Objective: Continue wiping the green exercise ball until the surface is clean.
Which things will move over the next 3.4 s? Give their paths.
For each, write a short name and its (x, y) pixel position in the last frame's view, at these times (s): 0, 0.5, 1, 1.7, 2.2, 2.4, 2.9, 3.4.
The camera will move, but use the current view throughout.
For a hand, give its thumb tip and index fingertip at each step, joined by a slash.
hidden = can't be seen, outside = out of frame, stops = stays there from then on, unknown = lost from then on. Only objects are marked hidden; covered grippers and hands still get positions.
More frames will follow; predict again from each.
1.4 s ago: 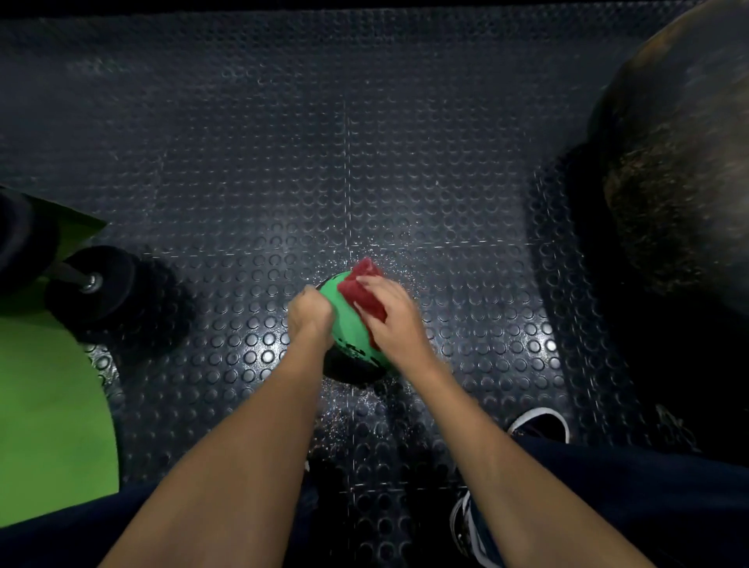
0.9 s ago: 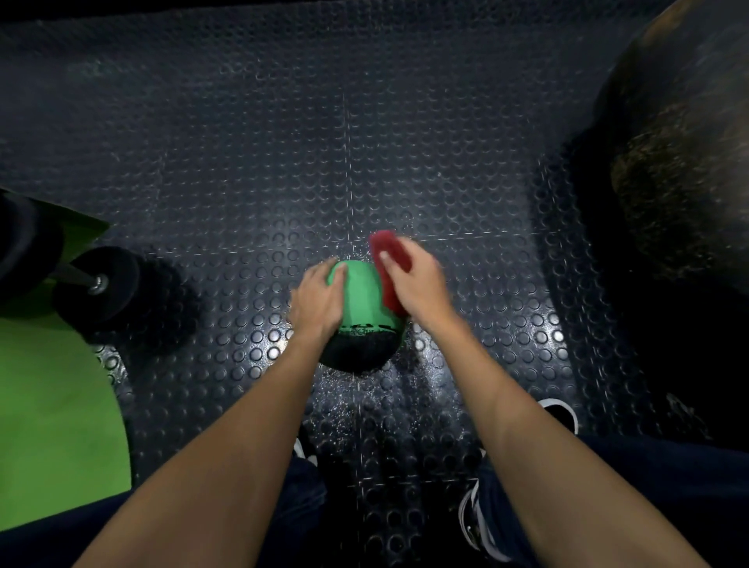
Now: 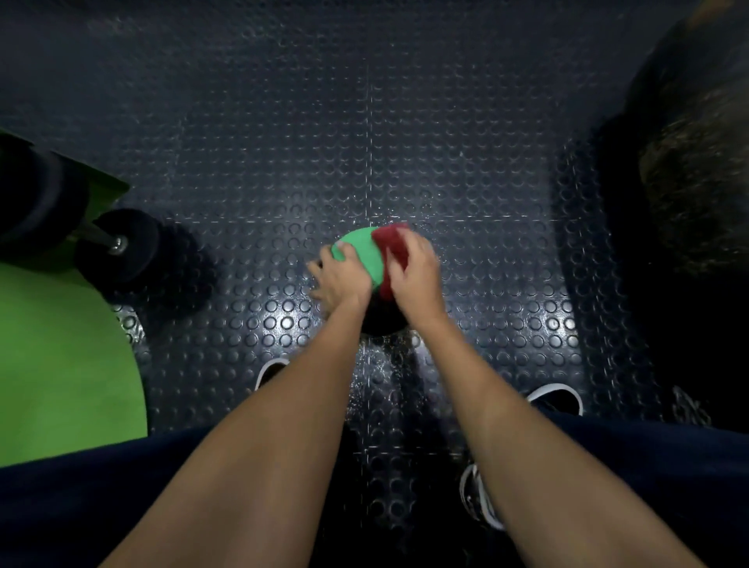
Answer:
green and black medicine ball: (373, 282) (396, 301) (416, 322) (414, 345) (370, 316) (365, 313) (367, 307) (365, 304)
red cleaning cloth: (391, 255) (382, 263) (450, 280) (454, 302) (421, 272) (378, 276) (435, 310) (391, 288)
left hand: (336, 242)/(326, 247) (355, 262)/(341, 273) (426, 278)/(413, 251) (393, 297)/(377, 290) (350, 249)/(358, 257) (337, 249)/(346, 256) (355, 245)/(359, 251) (370, 241)/(366, 246)
right hand: (391, 251)/(392, 235) (371, 253)/(370, 249) (434, 261)/(430, 258) (428, 292)/(435, 298) (412, 248)/(410, 242) (365, 278)/(361, 258) (419, 281)/(418, 291) (380, 286)/(383, 262)

